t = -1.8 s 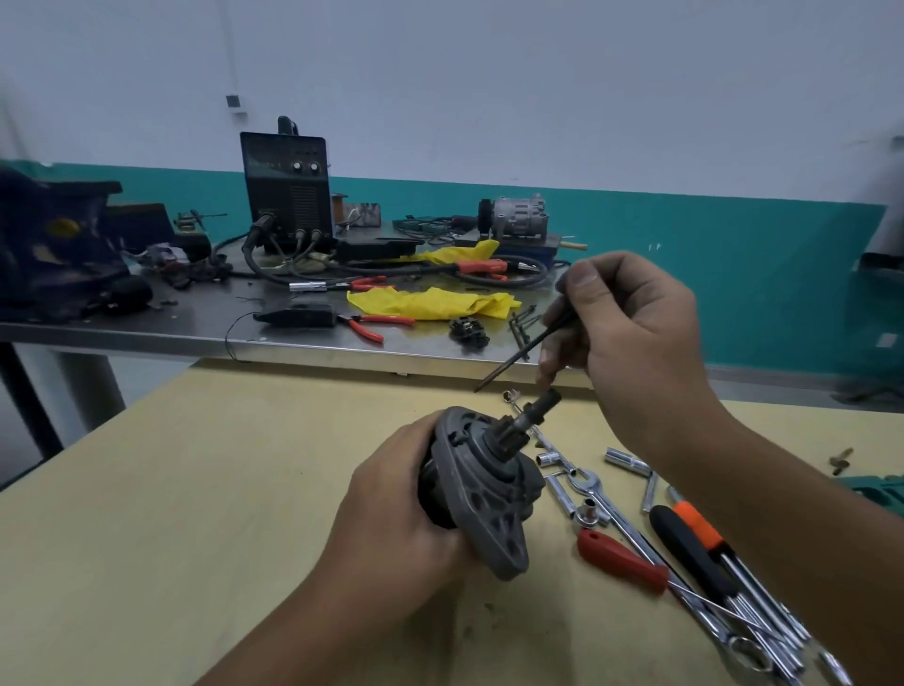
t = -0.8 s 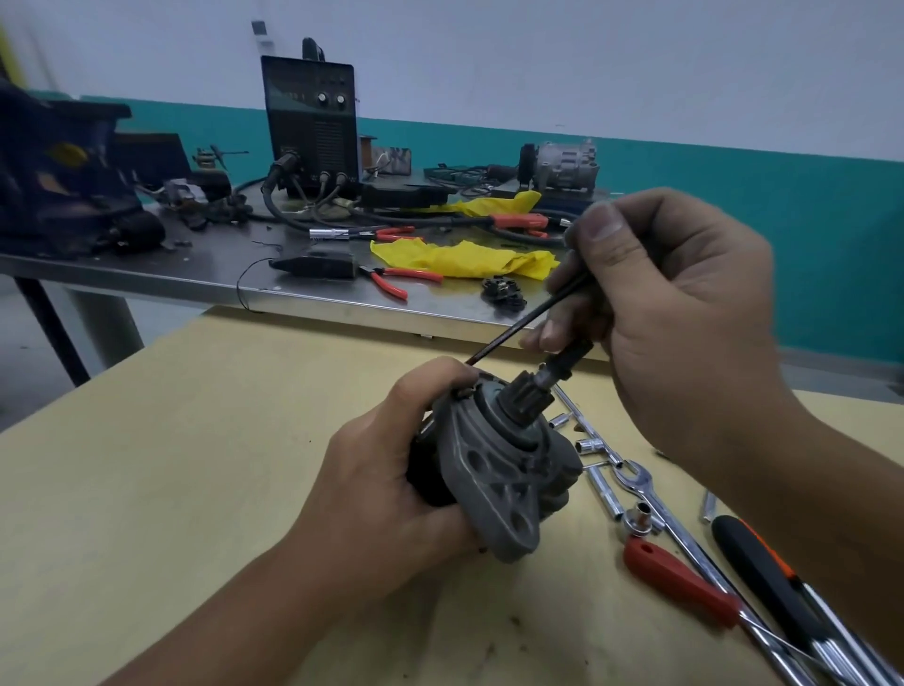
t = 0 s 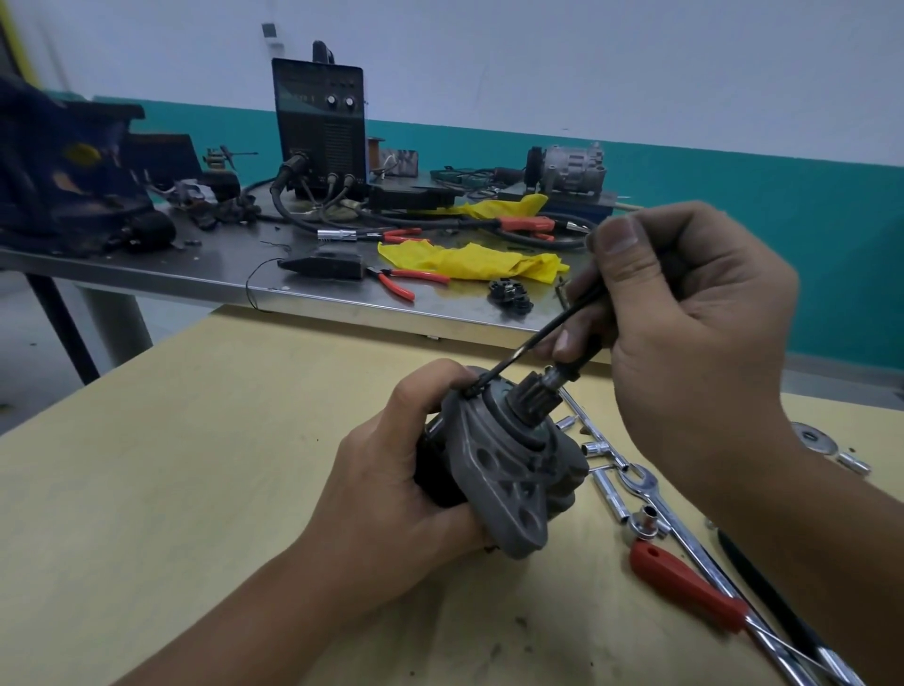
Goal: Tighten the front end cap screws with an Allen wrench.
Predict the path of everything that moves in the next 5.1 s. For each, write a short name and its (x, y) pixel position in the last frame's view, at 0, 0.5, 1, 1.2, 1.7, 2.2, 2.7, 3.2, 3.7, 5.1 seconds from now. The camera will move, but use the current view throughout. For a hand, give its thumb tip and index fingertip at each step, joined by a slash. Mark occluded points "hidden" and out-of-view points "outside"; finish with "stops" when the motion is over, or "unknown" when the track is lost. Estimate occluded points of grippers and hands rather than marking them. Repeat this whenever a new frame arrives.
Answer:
starter motor with gray end cap: (494, 464) (495, 464) (491, 465) (488, 465) (531, 457) (550, 472) (518, 470) (506, 472) (509, 480) (510, 479)
black Allen wrench: (562, 317) (559, 318) (540, 315) (538, 309) (572, 292) (578, 272) (538, 267) (526, 267) (543, 278) (532, 292)
left hand: (523, 511)/(472, 371) (523, 507)/(468, 370) (519, 508)/(464, 369) (498, 484)/(443, 364) (554, 507)/(524, 365) (537, 371)/(551, 382) (523, 347)/(538, 361) (496, 354)/(518, 359) (517, 356)/(526, 358) (512, 354)/(529, 365)
right hand: (608, 228)/(598, 258) (608, 229)/(605, 257) (565, 266)/(562, 245) (549, 268)/(560, 265) (530, 282)/(568, 285) (521, 290)/(565, 303) (513, 286)/(509, 274) (521, 285)/(506, 279) (521, 285)/(522, 283) (519, 292)/(511, 279)

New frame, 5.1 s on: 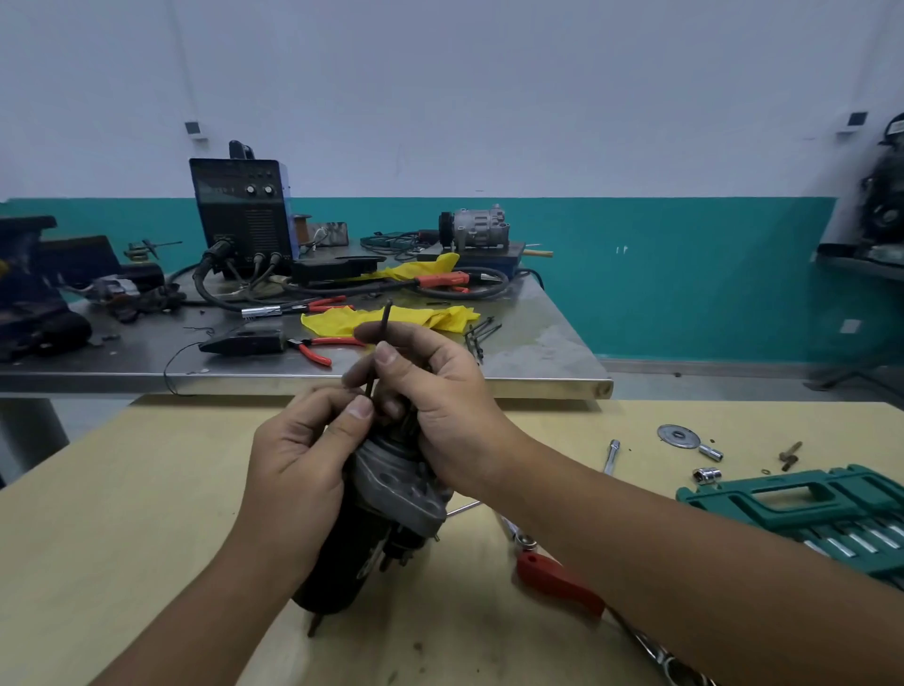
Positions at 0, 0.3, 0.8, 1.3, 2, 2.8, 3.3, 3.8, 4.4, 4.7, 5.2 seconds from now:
black Allen wrench: (379, 354) (384, 352) (375, 348) (378, 351) (393, 347) (382, 357) (391, 374) (394, 371) (377, 373) (382, 365) (377, 352)
left hand: (367, 406)/(386, 413) (369, 414)/(389, 406) (363, 402)/(388, 407) (364, 398)/(383, 409) (362, 406)/(383, 410) (350, 392)/(384, 395) (307, 415)/(337, 405) (373, 413)/(371, 411) (368, 400)/(374, 413) (381, 406)/(384, 415) (385, 408)/(381, 411)
right hand: (369, 355)/(359, 346) (363, 366)/(376, 363) (371, 363)/(353, 352) (369, 359)/(359, 354) (367, 358)/(372, 355) (365, 364)/(376, 365) (371, 358)/(386, 367) (361, 369)/(386, 375) (375, 350)/(370, 358) (370, 364)/(391, 374) (370, 360)/(373, 363)

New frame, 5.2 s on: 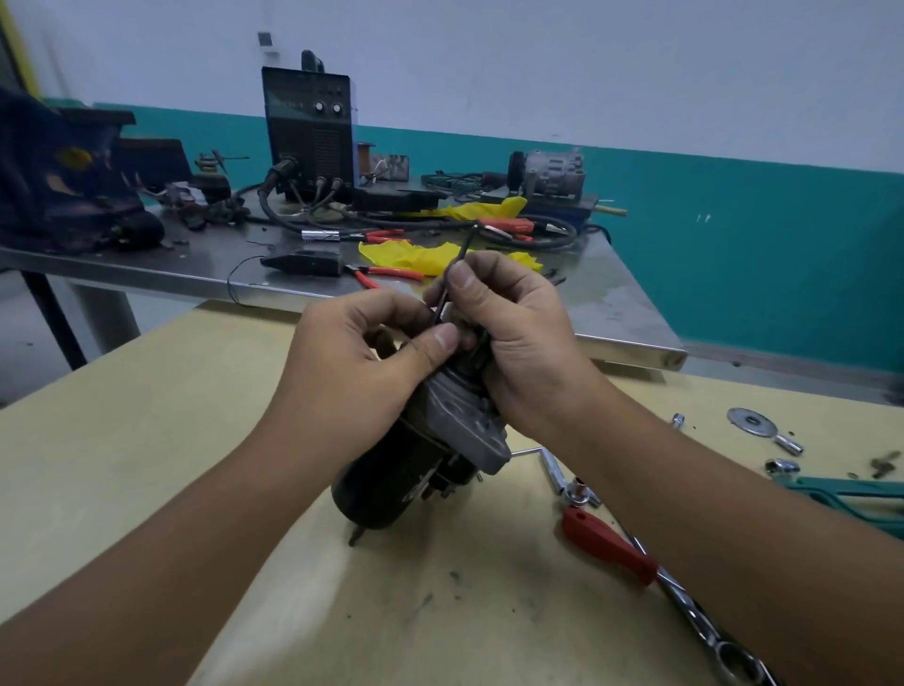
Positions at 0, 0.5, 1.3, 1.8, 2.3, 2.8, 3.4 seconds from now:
starter motor with gray end cap: (421, 441) (420, 442) (438, 434) (429, 414) (429, 418) (398, 417) (414, 439)
black Allen wrench: (455, 272) (457, 269) (456, 299) (456, 298) (457, 295) (651, 562) hidden
left hand: (456, 334)/(452, 336) (445, 324)/(450, 334) (483, 501)/(411, 346) (456, 453)/(415, 408) (454, 460)/(416, 409) (404, 462)/(404, 398) (440, 447)/(414, 426)
right hand: (447, 278)/(448, 284) (447, 273)/(439, 280) (465, 241)/(449, 229) (472, 207)/(480, 257) (454, 208)/(465, 256) (634, 432)/(665, 496) outside/(509, 660)

